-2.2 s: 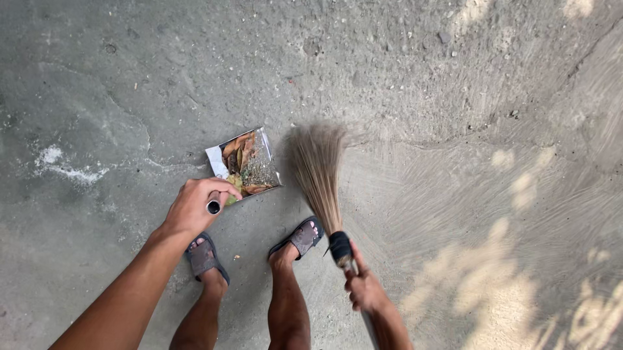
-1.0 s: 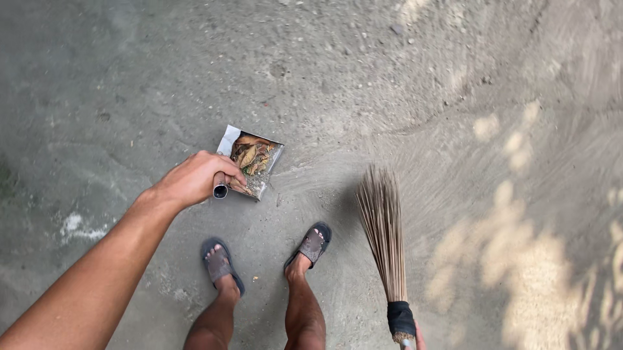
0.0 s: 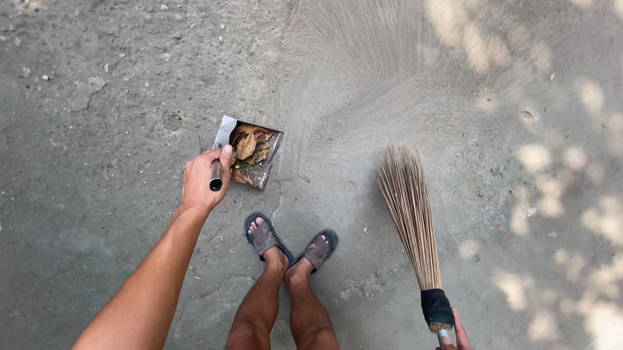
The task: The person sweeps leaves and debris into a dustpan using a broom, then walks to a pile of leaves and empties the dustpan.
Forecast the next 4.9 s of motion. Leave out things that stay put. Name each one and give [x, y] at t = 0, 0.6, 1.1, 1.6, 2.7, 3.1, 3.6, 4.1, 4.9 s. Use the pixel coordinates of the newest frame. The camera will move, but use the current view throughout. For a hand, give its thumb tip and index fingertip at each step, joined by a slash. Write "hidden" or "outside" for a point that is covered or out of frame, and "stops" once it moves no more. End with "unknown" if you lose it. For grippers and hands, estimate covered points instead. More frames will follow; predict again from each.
long-handled metal dustpan: [247, 154] [263, 178] [255, 191] [246, 198] [251, 196] [240, 201] [237, 204] [238, 208] [395, 215]
stick broom with metal handle: [420, 243] [428, 241] [443, 236] [300, 261] [339, 211] [387, 190] [358, 238] [329, 259] [458, 288]
bunch of dry leaves and grit: [252, 152] [268, 177] [260, 189] [251, 197] [255, 194] [244, 199] [241, 202] [242, 208] [397, 214]
green and yellow leaf: [217, 186] [244, 198] [236, 210] [233, 217] [238, 217] [232, 218] [229, 224] [226, 230] [370, 235]
tan dry oval leaf: [245, 147] [265, 172] [256, 187] [250, 193] [250, 191] [241, 194] [314, 169] [242, 189] [411, 197]
left hand: [228, 148]/[225, 162] [221, 197]/[224, 197] [220, 208]/[223, 206] [222, 206]/[226, 205] [227, 210]/[232, 210] [226, 214]/[230, 207] [226, 219]/[231, 218] [211, 224]/[220, 222] [336, 217]/[340, 218]
right hand: [436, 326]/[449, 290] [453, 330]/[461, 301] [458, 322]/[472, 296] [324, 349]/[336, 317] [386, 281]/[383, 248] [422, 275]/[427, 240] [393, 330]/[396, 292] [349, 341]/[353, 310] outside

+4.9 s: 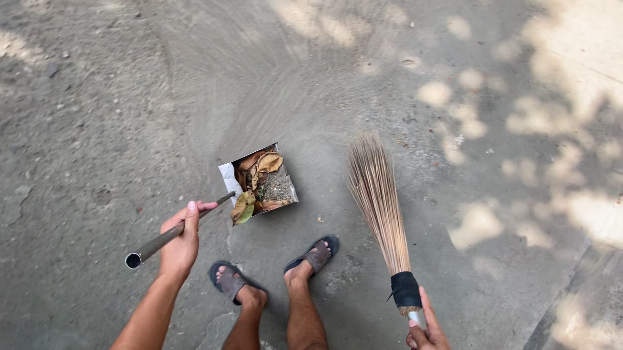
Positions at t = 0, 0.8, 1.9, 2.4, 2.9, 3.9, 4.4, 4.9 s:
long-handled metal dustpan: [259, 182] [385, 119] [386, 88] [391, 80] [369, 79] [351, 80] [324, 71] [319, 68]
stick broom with metal handle: [388, 231] [470, 220] [428, 165] [447, 177] [469, 144] [460, 99] [368, 123] [404, 65]
bunch of dry leaves and grit: [261, 181] [387, 119] [387, 90] [393, 82] [372, 80] [353, 80] [324, 66] [321, 67]
green and yellow leaf: [243, 207] [312, 153] [317, 129] [324, 127] [305, 131] [298, 136] [286, 134] [282, 136]
tan dry oval leaf: [270, 162] [390, 114] [387, 86] [392, 79] [375, 75] [356, 50] stops
left hand: [194, 200]/[211, 203] [343, 95]/[345, 113] [369, 75]/[366, 82] [372, 77]/[377, 74] [341, 72]/[349, 76] [316, 77]/[325, 77] [296, 78]/[307, 78] [287, 74]/[298, 74]
right hand: [408, 322]/[421, 290] [472, 297]/[490, 275] [447, 223]/[451, 207] [455, 234]/[463, 215] [483, 205]/[493, 187] [475, 156]/[486, 138] [420, 175]/[415, 155] [437, 124]/[437, 102]

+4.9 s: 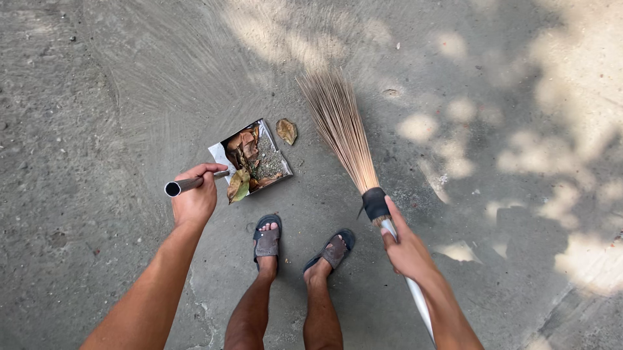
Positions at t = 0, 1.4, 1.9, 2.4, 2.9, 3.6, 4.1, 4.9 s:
long-handled metal dustpan: [250, 159] [243, 216] [174, 317] [190, 322] [200, 315] [194, 318] [179, 323] [129, 315]
stick broom with metal handle: [354, 154] [370, 223] [351, 267] [264, 340] outside [295, 339] [295, 316] [234, 233]
bunch of dry leaves and grit: [252, 158] [246, 214] [175, 315] [192, 321] [204, 313] [197, 316] [181, 321] [130, 313]
green and yellow leaf: [238, 186] [204, 192] stops
tan dry oval leaf: [286, 131] hidden [183, 314] hidden hidden [209, 312] [190, 292] [197, 266]
left hand: [207, 175]/[223, 170] [174, 267]/[192, 254] outside/[158, 342] [159, 346]/[173, 335] [172, 342]/[184, 335] [162, 347]/[177, 337] outside/[160, 340] outside
right hand: [383, 236]/[389, 201] [431, 321]/[431, 277] [405, 349]/[403, 311] outside outside outside outside [289, 291]/[285, 254]

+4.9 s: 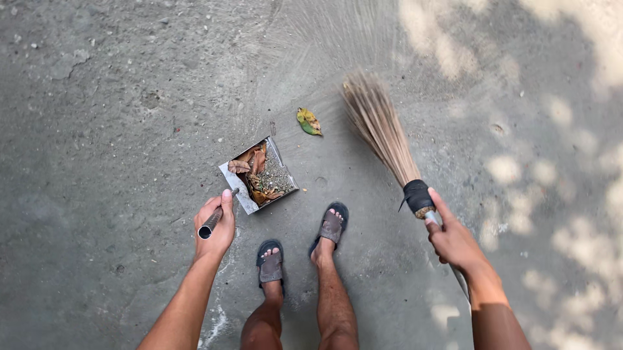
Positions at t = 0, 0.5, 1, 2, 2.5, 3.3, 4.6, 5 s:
long-handled metal dustpan: [258, 175] [255, 160] [249, 169] [210, 185] [212, 182] [207, 182] [185, 185] [175, 187]
stick broom with metal handle: [392, 151] [350, 188] [325, 121] [371, 224] [285, 255] [302, 250] [260, 204] [233, 223]
bunch of dry leaves and grit: [260, 174] [257, 160] [251, 167] [214, 186] [217, 183] [210, 182] [186, 184] [175, 187]
green and yellow leaf: [310, 122] [271, 167] [268, 175] [239, 185] [229, 186] [227, 173] [208, 180] hidden
tan dry oval leaf: [297, 175] [293, 167] [274, 166] [233, 198] [231, 198] [239, 162] [216, 164] [217, 177]
left hand: [228, 192]/[229, 205] [225, 182]/[230, 198] [214, 194]/[221, 209] [176, 190]/[177, 197] [183, 179]/[182, 187] [161, 187]/[160, 198] [143, 189]/[145, 203] [130, 198]/[139, 216]
right hand: [425, 221]/[430, 190] [416, 245]/[408, 216] [390, 166]/[375, 136] [387, 310]/[401, 281] [311, 349]/[321, 314] outside/[324, 317] [289, 289]/[297, 249] [272, 298]/[274, 264]

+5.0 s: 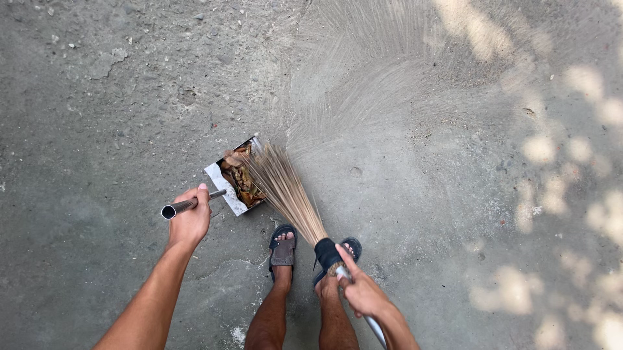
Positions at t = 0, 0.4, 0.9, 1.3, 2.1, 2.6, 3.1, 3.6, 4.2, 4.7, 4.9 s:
long-handled metal dustpan: [241, 175] [262, 189] [396, 226] [575, 282] outside outside outside outside outside outside outside
stick broom with metal handle: [297, 209] [310, 249] [394, 293] outside outside outside outside outside outside outside outside
bunch of dry leaves and grit: [241, 175] [264, 185] [401, 219] [581, 280] outside outside outside outside outside outside outside
tan dry oval leaf: [285, 163] [284, 174] [428, 214] [608, 281] outside outside outside outside hidden hidden hidden
left hand: [203, 186]/[209, 205] [221, 195]/[221, 214] [363, 220]/[344, 233] [566, 260]/[527, 271] outside outside outside outside outside outside outside
right hand: [345, 280]/[341, 248] [352, 327]/[351, 291] outside/[413, 334] outside outside outside outside outside outside outside outside

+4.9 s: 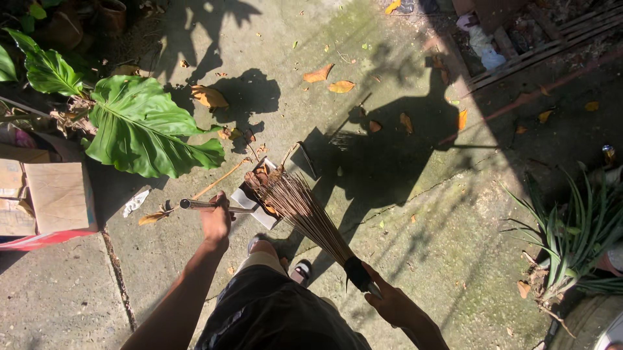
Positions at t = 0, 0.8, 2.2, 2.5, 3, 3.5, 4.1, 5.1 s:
long-handled metal dustpan: [261, 193] outside outside outside outside outside outside outside
stick broom with metal handle: [321, 230] [305, 6] outside outside outside outside outside outside
bunch of dry leaves and grit: [265, 187] outside outside outside outside outside outside hidden
left hand: [221, 190]/[226, 202] outside outside outside outside outside outside outside
right hand: [367, 295]/[367, 261] [348, 37]/[345, 21] outside outside outside outside outside outside

